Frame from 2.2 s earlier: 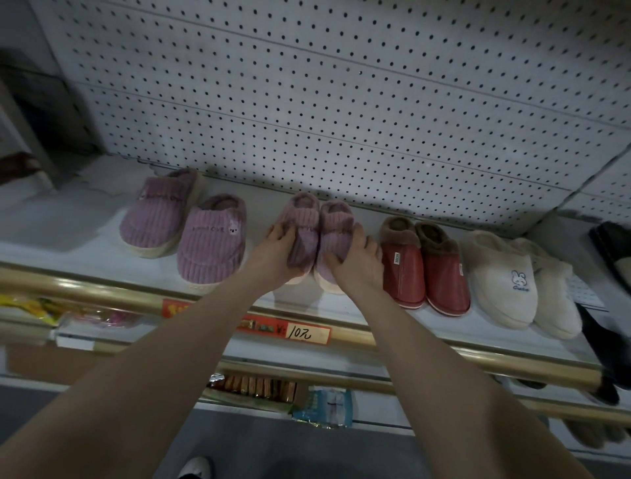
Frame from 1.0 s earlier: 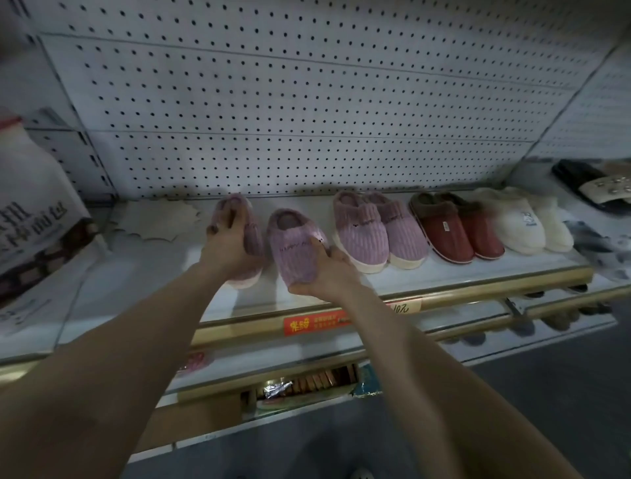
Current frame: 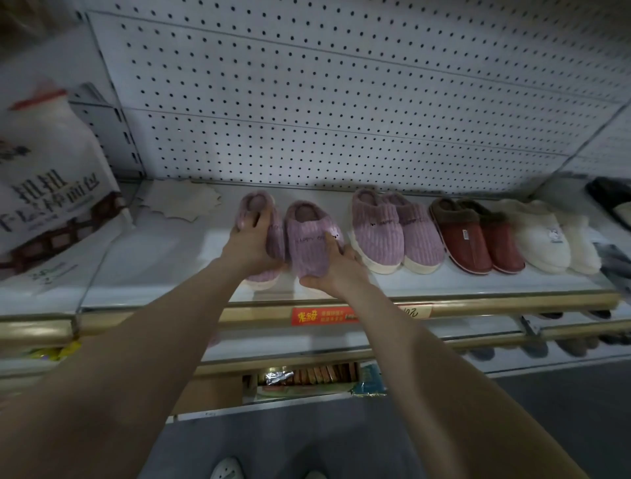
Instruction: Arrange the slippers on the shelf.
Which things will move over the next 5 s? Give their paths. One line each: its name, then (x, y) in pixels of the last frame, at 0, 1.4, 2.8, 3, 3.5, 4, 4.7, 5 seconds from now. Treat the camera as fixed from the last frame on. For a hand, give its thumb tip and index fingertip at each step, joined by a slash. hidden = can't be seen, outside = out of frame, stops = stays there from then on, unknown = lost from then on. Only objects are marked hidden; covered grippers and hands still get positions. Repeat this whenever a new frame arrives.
purple ribbed slipper: (260, 239) (264, 229) (267, 227) (255, 217) (255, 217) (255, 217) hidden hidden
purple ribbed slipper: (312, 244) (304, 223) (307, 229) (311, 230) (311, 230) hidden hidden hidden
left hand: (289, 265)/(270, 199) (277, 265)/(273, 196) (293, 249)/(282, 200) (307, 245)/(305, 202) (426, 276)/(425, 244) outside outside outside
right hand: (301, 281)/(331, 229) (290, 260)/(318, 209) (321, 236)/(329, 215) (341, 237)/(350, 218) (451, 281)/(457, 254) outside outside outside

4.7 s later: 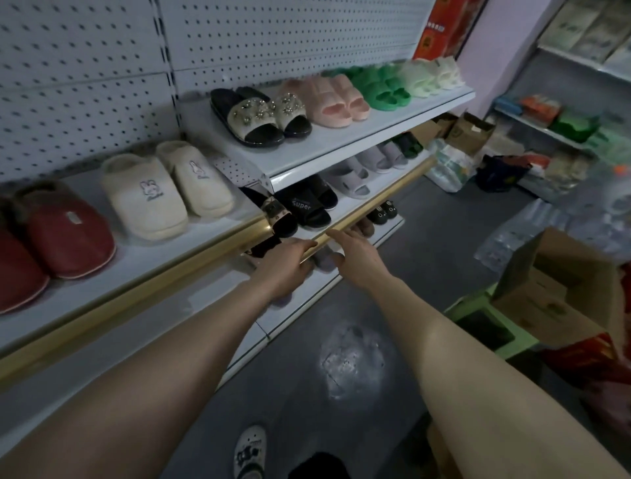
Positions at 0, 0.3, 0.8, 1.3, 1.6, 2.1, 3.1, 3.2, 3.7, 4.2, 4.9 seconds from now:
black slide with beige patterned strap: (258, 247) (258, 247) (254, 231) (246, 230) (244, 230) (246, 229) (246, 231) (245, 231) (247, 231) (243, 235) (243, 235)
black slide with beige patterned strap: (273, 212) (273, 212) (289, 209) (271, 217) stops
left hand: (313, 259)/(318, 240) (320, 244)/(317, 222) (283, 236)/(270, 216) (269, 230)/(245, 211) (265, 231)/(245, 213) (265, 230)/(244, 214) (244, 244)/(241, 215) (243, 244)/(240, 216) (244, 245)/(239, 216) (282, 216)/(270, 199) (316, 206)/(302, 187)
right hand: (334, 253)/(328, 228) (333, 235)/(321, 215) (308, 218)/(292, 201) (280, 219)/(262, 200) (282, 217)/(263, 202) (285, 222)/(267, 211) (278, 222)/(269, 201) (277, 221)/(269, 201) (276, 221)/(268, 201) (288, 211)/(278, 196) (322, 194)/(314, 174)

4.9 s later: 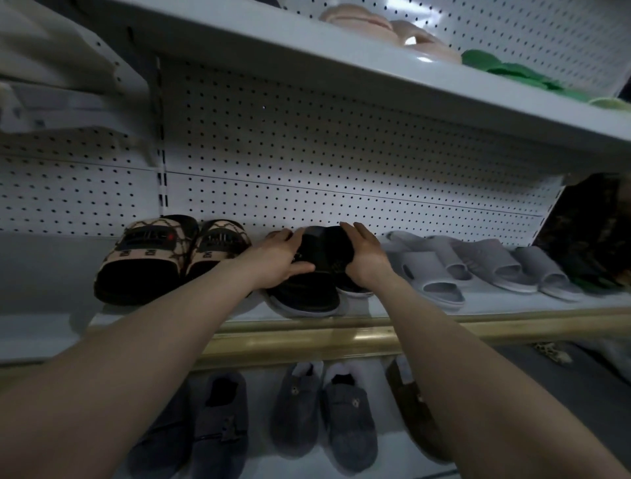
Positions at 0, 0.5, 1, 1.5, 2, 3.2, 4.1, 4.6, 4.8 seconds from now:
black Super slide: (304, 272) (303, 274) (307, 266) (307, 265) (306, 261) (302, 256) (301, 261) stops
left hand: (314, 266)/(303, 226) (314, 270)/(306, 225) (311, 262)/(311, 227) (328, 271)/(314, 228) (333, 279)/(314, 226) (327, 255)/(312, 210) (489, 248)/(456, 217) (455, 283)/(432, 241) (448, 286)/(426, 250)
right hand: (350, 263)/(345, 222) (348, 261)/(335, 223) (352, 268)/(342, 228) (345, 268)/(348, 229) (333, 260)/(346, 229) (350, 243)/(366, 225) (521, 253)/(505, 216) (488, 282)/(474, 249) (466, 273)/(461, 245)

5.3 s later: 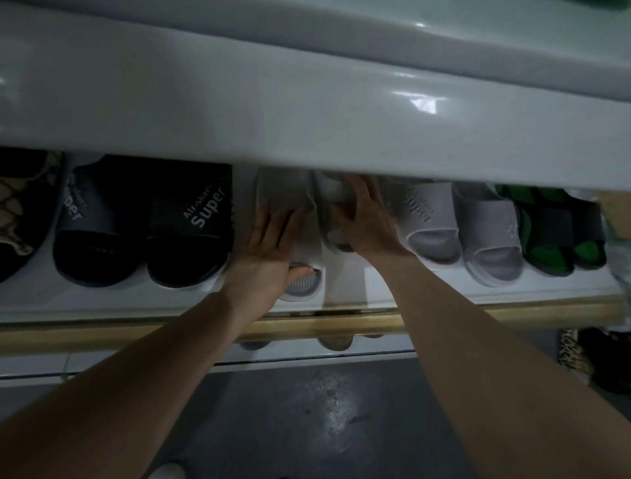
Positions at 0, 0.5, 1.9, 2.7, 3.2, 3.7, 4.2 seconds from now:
plain gray slide: (289, 233) (287, 227) (294, 209) stops
light gray Super slide: (424, 219) (424, 219) (424, 219) (424, 219) (436, 225) (425, 216) (432, 230)
light gray Super slide: (488, 232) (488, 232) (488, 232) (488, 232) (486, 234) (474, 219) (475, 226)
left hand: (309, 269)/(297, 213) (306, 270)/(297, 214) (314, 239)/(300, 195) (373, 237)/(379, 185) (445, 231)/(442, 188) (446, 233)/(429, 185) (448, 253)/(442, 199)
right hand: (330, 212)/(350, 171) (329, 218)/(345, 187) (335, 233)/(351, 192) (421, 238)/(433, 199) (502, 238)/(518, 205) (478, 229)/(499, 197) (478, 237)/(497, 203)

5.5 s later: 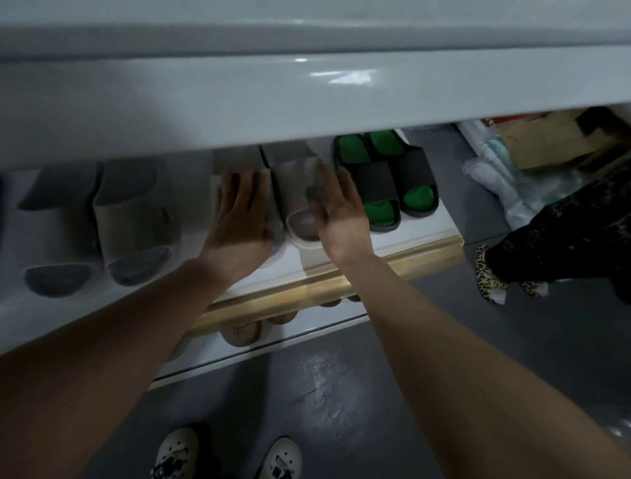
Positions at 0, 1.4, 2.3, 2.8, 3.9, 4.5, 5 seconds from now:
light gray Super slide: (299, 193) (289, 182) (289, 182) (289, 182) hidden hidden hidden
black and green slide: (369, 183) (378, 184) (379, 179) (383, 182) hidden hidden hidden
black and green slide: (408, 173) (417, 176) (418, 172) (430, 178) hidden hidden hidden
black cat-face slipper: hidden hidden hidden (377, 303) (329, 288) (325, 283) (325, 279)
black cat-face slipper: hidden hidden hidden (404, 294) (352, 283) (349, 278) (350, 275)
left hand: (268, 229)/(260, 179) (365, 208)/(373, 155) (384, 213)/(377, 157) (431, 253)/(438, 216) (330, 298)/(336, 271) (324, 307)/(326, 270) (329, 300)/(324, 264)
right hand: (313, 197)/(325, 166) (408, 178)/(422, 153) (413, 192)/(431, 165) (464, 240)/(481, 218) (354, 303)/(369, 287) (345, 297)/(367, 279) (347, 293)/(369, 275)

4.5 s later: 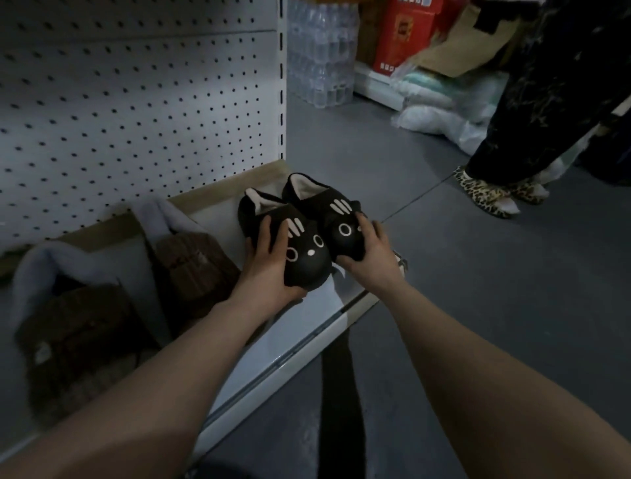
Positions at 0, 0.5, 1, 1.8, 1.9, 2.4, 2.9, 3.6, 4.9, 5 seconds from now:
brown fur-lined slipper: (79, 336) (79, 336) (79, 336) (79, 336) (79, 336) (79, 336) (79, 336) outside outside outside
brown fur-lined slipper: (192, 269) (192, 269) (192, 269) (192, 269) (192, 269) (192, 269) (192, 269) (137, 317) (122, 303) (123, 300)
left hand: (306, 291)/(282, 218) (308, 278)/(274, 210) (312, 263)/(278, 210) (318, 284)/(280, 207) (319, 284)/(280, 207) (297, 251)/(267, 190) (182, 286)/(142, 220) (134, 397)/(75, 273) (133, 383)/(72, 264) (132, 381)/(72, 264)
right hand: (335, 258)/(358, 213) (336, 255)/(358, 208) (340, 258)/(361, 212) (337, 252)/(358, 209) (337, 252)/(358, 210) (321, 228)/(324, 189) (199, 220)/(206, 187) (180, 307)/(177, 235) (168, 305)/(169, 230) (173, 300)/(166, 227)

